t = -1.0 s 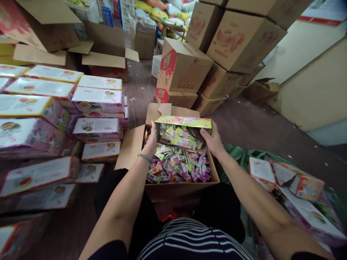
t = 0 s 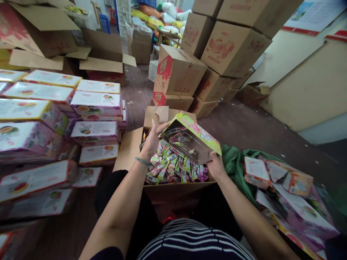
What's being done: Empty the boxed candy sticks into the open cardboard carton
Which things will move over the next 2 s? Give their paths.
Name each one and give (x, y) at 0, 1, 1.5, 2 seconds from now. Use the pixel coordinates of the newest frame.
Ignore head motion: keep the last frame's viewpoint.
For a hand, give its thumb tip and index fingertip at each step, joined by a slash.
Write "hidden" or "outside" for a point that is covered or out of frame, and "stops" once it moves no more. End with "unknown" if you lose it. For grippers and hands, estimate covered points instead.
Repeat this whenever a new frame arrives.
lime-green candy box: (191, 139) (265, 168) hidden hidden
left hand: (155, 119)/(170, 122) (178, 150)/(171, 147) (183, 155)/(175, 153) unknown

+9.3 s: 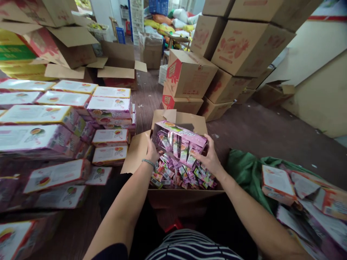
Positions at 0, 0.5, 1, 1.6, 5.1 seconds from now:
purple candy box: (180, 142) (185, 135) (189, 136) (150, 107) hidden
left hand: (148, 134)/(162, 135) (158, 130)/(163, 133) (165, 131)/(165, 127) (126, 119)/(132, 118) (112, 139)/(115, 141)
right hand: (191, 153)/(202, 134) (204, 132)/(211, 115) (221, 133)/(213, 124) (156, 165)/(159, 154) (180, 182)/(183, 176)

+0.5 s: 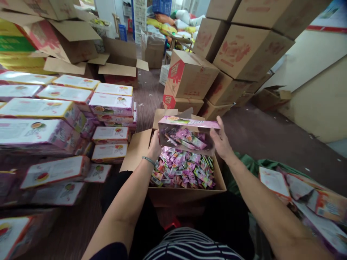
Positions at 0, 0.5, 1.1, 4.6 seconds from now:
purple candy box: (188, 134) (192, 136) (155, 104) hidden
left hand: (161, 129)/(165, 132) (169, 129)/(168, 125) (130, 115)/(136, 115) (113, 136)/(115, 137)
right hand: (208, 132)/(214, 116) (223, 133)/(215, 125) (156, 164)/(159, 153) (179, 181)/(182, 175)

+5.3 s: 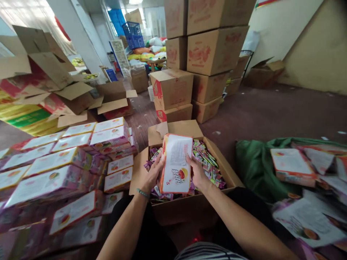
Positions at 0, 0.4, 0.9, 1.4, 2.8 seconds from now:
orange-pink candy box: (177, 164) (172, 162) (181, 166) (182, 164) (181, 146)
left hand: (165, 157)/(165, 152) (160, 149)/(171, 148) (168, 148)/(174, 148) (175, 152)/(176, 157) (163, 151)/(169, 153)
right hand: (184, 154)/(183, 157) (178, 152)/(172, 158) unknown

